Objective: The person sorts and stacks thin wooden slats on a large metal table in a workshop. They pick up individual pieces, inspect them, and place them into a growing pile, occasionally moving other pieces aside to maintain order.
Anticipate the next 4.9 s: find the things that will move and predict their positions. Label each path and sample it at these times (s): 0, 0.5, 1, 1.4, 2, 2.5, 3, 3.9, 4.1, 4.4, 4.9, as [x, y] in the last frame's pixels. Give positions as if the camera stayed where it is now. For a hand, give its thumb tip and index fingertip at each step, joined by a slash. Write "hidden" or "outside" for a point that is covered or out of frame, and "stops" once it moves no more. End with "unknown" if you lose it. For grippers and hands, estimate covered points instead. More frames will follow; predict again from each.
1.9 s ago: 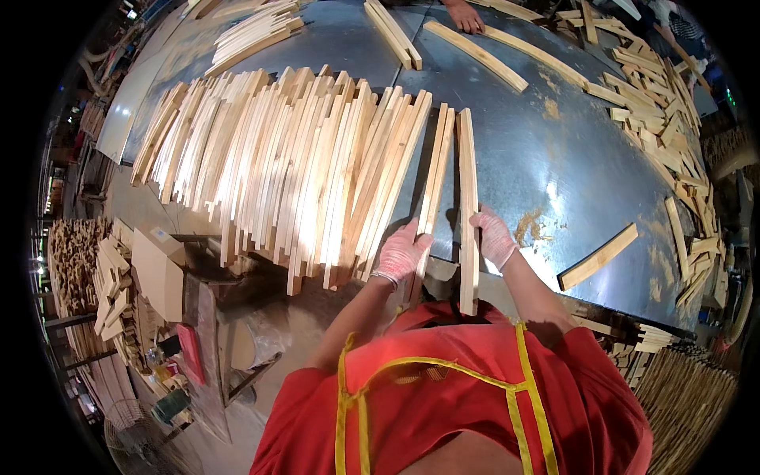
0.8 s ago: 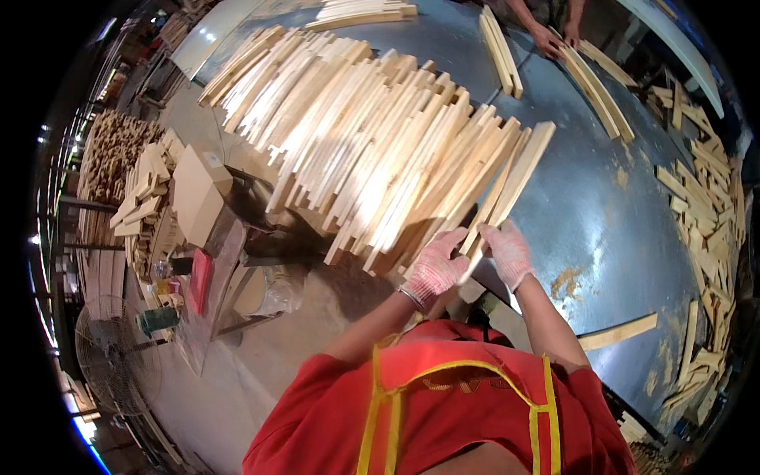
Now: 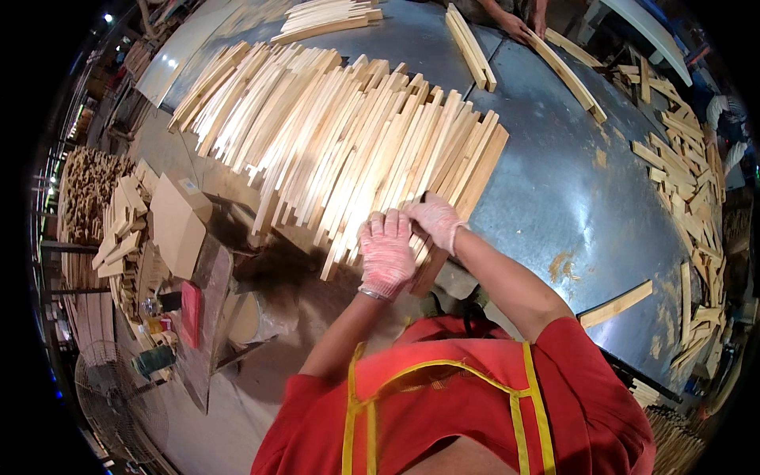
pair of wooden slats: [467, 204] [465, 201] [464, 192] [466, 181] [466, 181] [466, 181] hidden hidden hidden hidden hidden
curved wooden slat: [616, 305] [616, 305] [616, 305] [619, 303] [546, 226] [473, 183] [472, 175] [477, 179] stops
left hand: [409, 246]/[400, 214] [393, 244]/[394, 214] [421, 266]/[415, 238] [428, 257]/[433, 232] [415, 259]/[412, 233] [446, 253]/[440, 227] [446, 245]/[443, 219] [442, 229]/[439, 208] [439, 229]/[432, 211] [450, 239]/[441, 222] [441, 238]/[433, 219]
right hand: [407, 207]/[415, 209] [459, 202]/[475, 180] [456, 209]/[463, 187] [607, 274]/[622, 272] [543, 228]/[546, 215] [463, 207]/[461, 205] [489, 115]/[497, 101] [433, 168]/[415, 158] [361, 66]/[361, 60] [444, 232]/[414, 221] [451, 257]/[441, 256]

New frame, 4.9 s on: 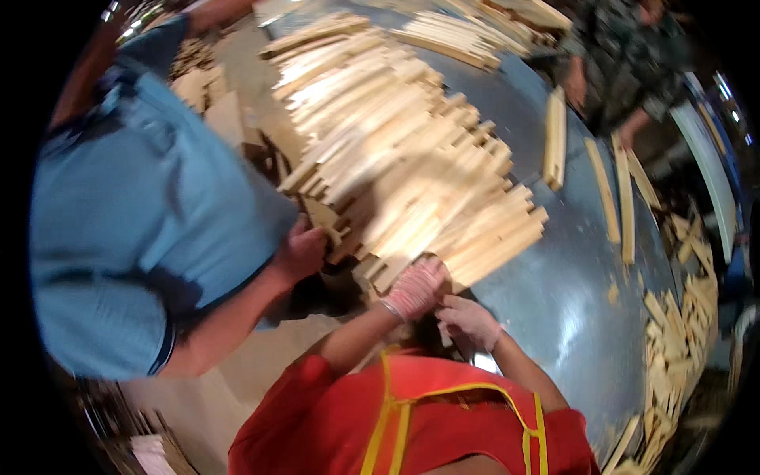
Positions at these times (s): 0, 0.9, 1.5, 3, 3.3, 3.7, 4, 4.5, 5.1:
bunch of wooden slats: hidden hidden hidden [666, 339] [660, 340] [651, 347] [652, 363] [590, 333] [590, 371]
left hand: [439, 294]/[441, 273] [456, 275]/[454, 255] [494, 234]/[493, 230] [626, 308]/[639, 301] [664, 303]/[669, 286] [660, 335]/[666, 313] [619, 370]/[630, 351] [506, 393]/[518, 379] [487, 362]/[498, 338]
right hand: [439, 315]/[431, 309] [572, 223]/[560, 220] [472, 319]/[479, 281] [656, 390]/[656, 399] [668, 382]/[664, 398] [666, 355]/[668, 370] [639, 375]/[646, 381] [557, 385]/[574, 379] [668, 369]/[674, 363]

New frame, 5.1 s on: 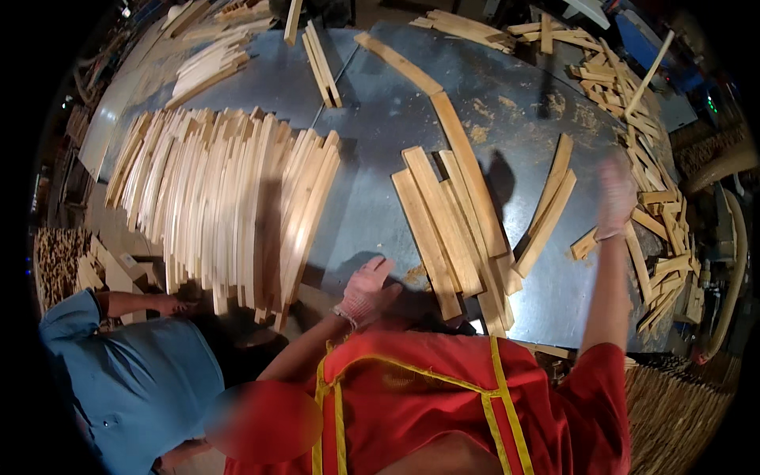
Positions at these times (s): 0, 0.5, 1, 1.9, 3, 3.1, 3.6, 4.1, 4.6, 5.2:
long wooden slat: [468, 172] [429, 193] [317, 227] [318, 243] hidden hidden hidden hidden hidden hidden
pair of wooden slats: hidden [416, 215] [442, 225] [432, 230] [397, 243] [396, 242] [350, 219] [317, 230] stops
long wooden slat: hidden hidden hidden hidden hidden hidden hidden [482, 227] [377, 237] [385, 221]
long wooden slat: hidden hidden hidden hidden hidden hidden hidden [468, 241] [463, 245] [391, 221]
left hand: [396, 291]/[391, 263] [421, 279]/[409, 253] [306, 278]/[296, 254] [387, 280]/[367, 249] [332, 288]/[336, 267] [335, 289]/[341, 268] [341, 274]/[326, 241] [269, 273]/[253, 247] [375, 281]/[359, 267] [375, 276]/[361, 266]
right hand: [605, 163]/[611, 153] [424, 265]/[428, 244] [451, 250]/[465, 224] [431, 242]/[436, 218] [384, 263]/[404, 249] [382, 263]/[403, 249] [449, 223]/[463, 208] [491, 231]/[491, 227] [422, 248]/[444, 225] [402, 241]/[412, 232]

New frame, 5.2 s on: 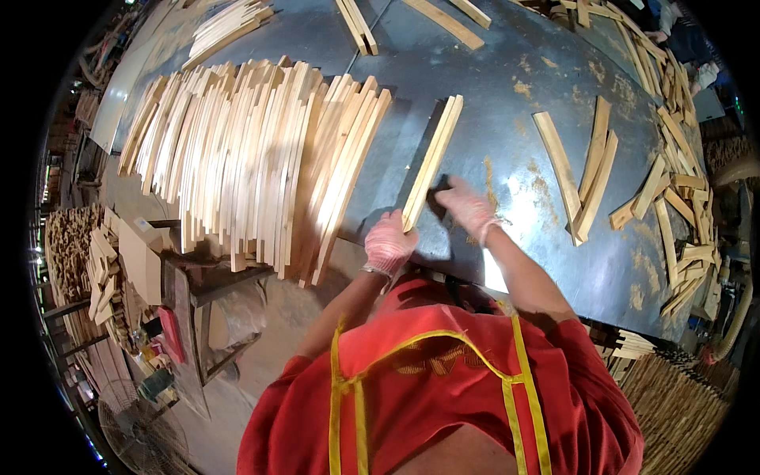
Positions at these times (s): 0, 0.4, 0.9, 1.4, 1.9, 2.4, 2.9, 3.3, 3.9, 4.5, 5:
long wooden slat: [425, 172] [343, 174] [343, 174] hidden hidden hidden hidden hidden hidden hidden hidden
long wooden slat: [432, 172] [353, 178] [353, 178] hidden hidden hidden hidden hidden hidden hidden hidden
short wooden slat: [560, 173] [553, 175] [406, 168] [404, 168] [498, 152] [476, 162] [431, 171] [233, 111] hidden hidden hidden
short wooden slat: [597, 188] [597, 188] [597, 188] [608, 179] [509, 153] [484, 166] [441, 171] [239, 108] hidden hidden hidden
short wooden slat: [595, 147] [595, 147] [595, 147] [595, 147] [595, 147] [491, 177] [456, 171] [255, 111] hidden hidden hidden
pair of wooden slats: hidden hidden hidden [651, 194] [651, 194] [651, 194] [651, 194] [651, 194] [670, 200] [609, 189] [504, 188]
left hand: [413, 229]/[398, 218] [313, 216]/[292, 194] [401, 236]/[385, 211] [384, 234]/[379, 227] [481, 221]/[464, 210] [455, 235]/[439, 204] [436, 217]/[423, 181] [245, 183]/[245, 166] [350, 183]/[347, 149] [563, 224]/[555, 203] [464, 236]/[453, 205]
right hand: [445, 193]/[454, 185] [551, 191]/[563, 176] [412, 182]/[413, 175] [577, 219]/[595, 211] [540, 190]/[548, 183] [462, 247]/[473, 217] [453, 243]/[452, 223] [459, 241]/[461, 227] [619, 203]/[631, 208] [550, 246]/[554, 226] [490, 231]/[490, 212]

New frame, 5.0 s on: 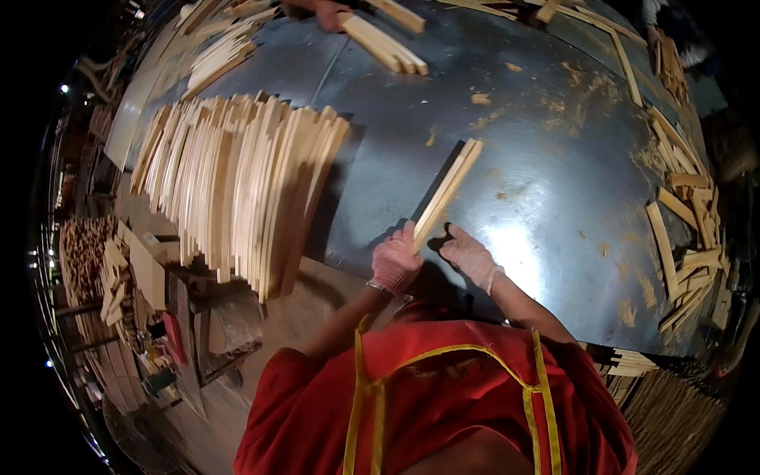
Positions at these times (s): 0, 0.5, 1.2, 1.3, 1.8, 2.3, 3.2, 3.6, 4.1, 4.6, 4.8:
pair of wooden slats: [439, 204] [342, 193] [313, 169] hidden hidden hidden hidden hidden hidden hidden hidden
heap of wooden slats: [689, 220] [689, 220] [689, 220] [689, 220] [689, 220] [689, 220] [693, 225] [680, 220] [659, 223] [637, 247] [626, 251]
left hand: [421, 253]/[410, 223] [347, 246]/[341, 222] [320, 231]/[319, 218] [301, 231]/[296, 213] [388, 231]/[382, 204] [492, 241]/[506, 216] [682, 210]/[690, 205] [684, 158]/[683, 143] [686, 157]/[678, 141] [623, 188]/[617, 174] [581, 189]/[570, 182]
right hand: [444, 247]/[450, 227] [384, 243]/[389, 229] [417, 260]/[416, 249] [415, 262]/[418, 245] [536, 292]/[534, 264] [631, 341]/[630, 330] [718, 265]/[721, 253] [721, 226]/[720, 217] [706, 214]/[702, 217] [669, 200]/[664, 192] [669, 197]/[666, 177]

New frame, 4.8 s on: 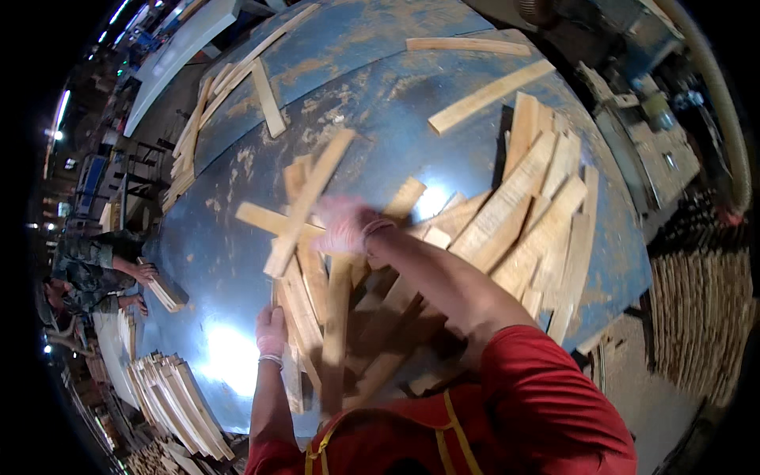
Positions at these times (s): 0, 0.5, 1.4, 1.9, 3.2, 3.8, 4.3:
heap of wooden slats: [427, 267] [426, 262] [340, 265] [318, 282] stops
pale wooden slat: [492, 94] [492, 94] [492, 94] [496, 103] [490, 221] [261, 387] [240, 387]
long wooden slat: hidden hidden hidden hidden [184, 308] [230, 414] [223, 410]
left hand: [280, 304]/[277, 299] [268, 297]/[255, 285] [247, 311]/[243, 301] [244, 161]/[230, 159] [201, 360]/[200, 343] [256, 438]/[251, 428] [256, 440]/[251, 437]
right hand: [326, 236]/[327, 197] [594, 265]/[610, 266] [416, 247]/[419, 210] [523, 95]/[508, 79] [541, 278]/[542, 231] [263, 391]/[265, 375] [255, 395]/[252, 378]

